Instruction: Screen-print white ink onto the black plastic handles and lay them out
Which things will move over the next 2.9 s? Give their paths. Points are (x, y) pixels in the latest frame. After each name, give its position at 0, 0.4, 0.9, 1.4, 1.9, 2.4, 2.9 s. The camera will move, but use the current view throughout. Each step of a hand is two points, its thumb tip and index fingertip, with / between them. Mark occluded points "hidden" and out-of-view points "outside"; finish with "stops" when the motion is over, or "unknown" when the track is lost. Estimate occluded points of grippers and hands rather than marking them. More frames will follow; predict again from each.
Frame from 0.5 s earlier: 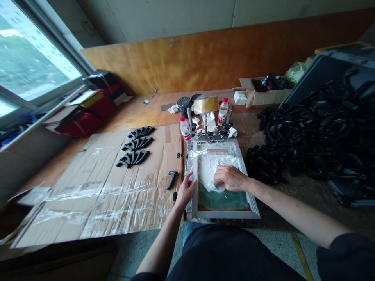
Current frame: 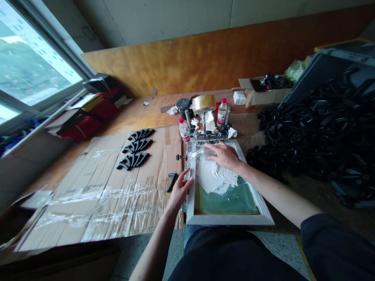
aluminium screen-printing frame: (224, 180) (227, 143) (224, 140) (224, 140) (225, 173) (220, 180) (220, 180)
clear ink-stained squeegee: (211, 151) (209, 129) (209, 129) (209, 129) (209, 129) (212, 170) (215, 189)
black plastic handle: hidden (218, 179) (179, 175) (167, 183) (163, 184) stops
left hand: (192, 177)/(190, 171) (180, 146)/(186, 147) (186, 178)/(188, 184) (172, 170)/(170, 176) (182, 168)/(190, 168) (195, 185)/(192, 179) (195, 185)/(192, 179)
right hand: (210, 157)/(208, 147) (227, 166)/(230, 168) (236, 175)/(229, 176) (228, 178)/(217, 175) (234, 167)/(229, 165) (213, 173)/(212, 174) (218, 187)/(214, 189)

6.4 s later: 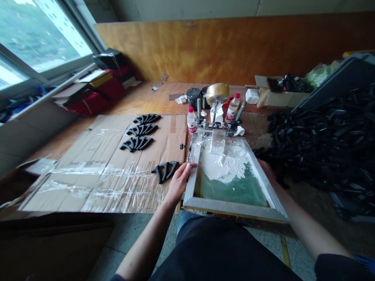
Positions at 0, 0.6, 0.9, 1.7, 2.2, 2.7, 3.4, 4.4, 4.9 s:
aluminium screen-printing frame: (227, 173) (222, 174) (222, 174) (239, 143) (242, 134) (242, 134) (232, 166) (221, 174) (231, 166)
clear ink-stained squeegee: (218, 142) (215, 172) (219, 174) (223, 122) (223, 122) (223, 122) (223, 122) (216, 179) (220, 137)
black plastic handle: hidden hidden hidden (222, 172) (207, 179) (155, 174) stops
left hand: (191, 166)/(196, 166) (197, 177)/(194, 169) (197, 177)/(194, 169) (189, 135)/(194, 132) (205, 177)/(209, 183) (161, 173)/(161, 180) (188, 155)/(196, 156) (197, 176)/(194, 170) (185, 153)/(194, 154)
right hand: (244, 161)/(243, 160) (219, 173)/(215, 175) (223, 175)/(215, 177) (254, 145)/(251, 146) (217, 179)/(217, 182) (248, 177)/(244, 170) unknown

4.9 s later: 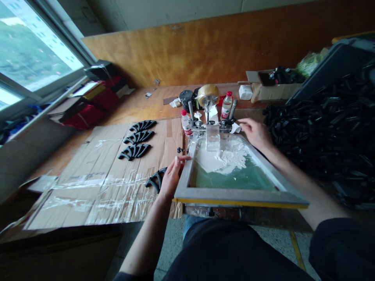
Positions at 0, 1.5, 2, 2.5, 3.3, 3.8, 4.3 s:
aluminium screen-printing frame: (227, 165) (230, 135) (226, 173) (220, 174) (222, 175) (231, 135) (237, 127)
clear ink-stained squeegee: (213, 138) (213, 138) (213, 138) (212, 173) (214, 146) (214, 122) (214, 122)
black plastic handle: hidden (215, 174) hidden hidden hidden (216, 173) (175, 188)
left hand: (179, 158)/(189, 158) (170, 152)/(176, 158) (189, 168)/(192, 164) (196, 177)/(192, 170) (194, 174)/(191, 167) (179, 139)/(188, 138) (174, 185)/(181, 188)
right hand: (240, 126)/(238, 122) (216, 174)/(210, 172) (250, 145)/(246, 141) (216, 174)/(214, 177) (214, 149)/(210, 139) (225, 169)/(228, 169) (180, 191)/(181, 190)

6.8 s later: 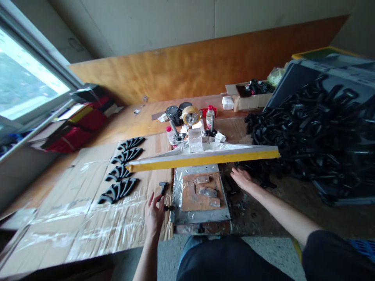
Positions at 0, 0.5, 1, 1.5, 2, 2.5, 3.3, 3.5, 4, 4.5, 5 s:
aluminium screen-printing frame: (200, 153) (200, 153) (206, 186) (206, 188) (206, 188) (204, 185) (207, 149) (207, 149) (207, 149) (206, 149) (206, 189)
clear ink-stained squeegee: (195, 140) (195, 140) (195, 140) (196, 178) (194, 194) (192, 138) stops
black plastic handle: hidden (200, 188) hidden hidden hidden hidden (169, 187) (151, 191) (152, 190) (151, 192) (149, 195)
left hand: (161, 199)/(161, 196) (160, 174)/(162, 171) (167, 183)/(175, 180) (182, 193)/(179, 183) (182, 193)/(179, 183) (162, 180)/(174, 178) (170, 189)/(173, 193) (155, 192)/(153, 195) (154, 189)/(152, 194) (154, 165)/(162, 167) (171, 187)/(177, 182)
right hand: (236, 175)/(231, 176) (206, 189)/(196, 186) (227, 166)/(223, 167) (200, 181)/(199, 182) (202, 194)/(199, 196) (215, 144)/(214, 139) (215, 182)/(214, 181) (225, 181)/(225, 174) (231, 185)/(226, 176) (206, 189)/(196, 185) (229, 163)/(226, 161)

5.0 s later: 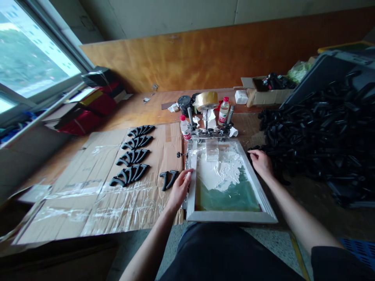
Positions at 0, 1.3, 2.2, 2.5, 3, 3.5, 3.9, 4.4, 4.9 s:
aluminium screen-printing frame: (224, 178) (224, 178) (228, 142) (228, 142) (229, 139) (222, 178) (220, 177) (221, 177) (226, 174)
clear ink-stained squeegee: (212, 151) (212, 151) (211, 128) (211, 128) (211, 128) (211, 128) (212, 170) (215, 186) (212, 128)
black plastic handle: hidden hidden (180, 180) (158, 182) stops
black plastic handle: hidden hidden hidden (257, 162) (215, 177) hidden hidden hidden hidden
left hand: (190, 173)/(193, 170) (193, 175)/(192, 170) (181, 176)/(186, 182) (162, 182)/(161, 189) (178, 144)/(186, 145) (195, 181)/(193, 172) (196, 183)/(193, 175) (196, 183)/(193, 176) (186, 167)/(192, 166)
right hand: (246, 155)/(243, 153) (215, 151)/(212, 140) (240, 174)/(237, 175) (266, 172)/(262, 171) (220, 179)/(211, 176) (236, 153)/(236, 146) (215, 173)/(213, 174) (220, 184)/(214, 185) (238, 136)/(237, 131)

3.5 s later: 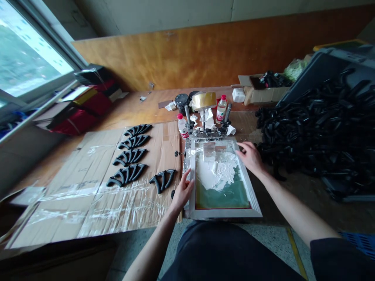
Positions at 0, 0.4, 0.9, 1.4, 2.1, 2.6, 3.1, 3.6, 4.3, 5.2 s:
aluminium screen-printing frame: (220, 176) (218, 175) (219, 175) (224, 172) (228, 138) (228, 138) (229, 140) (219, 175) (218, 176) (226, 133)
clear ink-stained squeegee: (209, 152) (210, 169) (213, 184) (209, 126) (209, 126) (209, 126) (209, 126) (211, 152) (213, 183) (208, 123)
black plastic handle: hidden hidden hidden hidden (196, 185) (150, 187) stops
black plastic handle: hidden hidden hidden hidden hidden (252, 166) (213, 174) hidden hidden (214, 173)
left hand: (193, 180)/(190, 171) (194, 182)/(191, 174) (194, 182)/(191, 175) (184, 166)/(190, 165) (195, 183)/(200, 188) (160, 185)/(157, 194) (177, 143)/(189, 142) (195, 181)/(190, 173) (194, 180)/(192, 176) (200, 166)/(206, 168)
right hand: (234, 151)/(234, 144) (213, 171)/(211, 172) (218, 182)/(212, 183) (235, 134)/(234, 129) (221, 179)/(221, 180) (251, 169)/(248, 163) (218, 178)/(210, 175) (216, 155)/(216, 145) (218, 180)/(213, 183) (218, 177)/(220, 176)

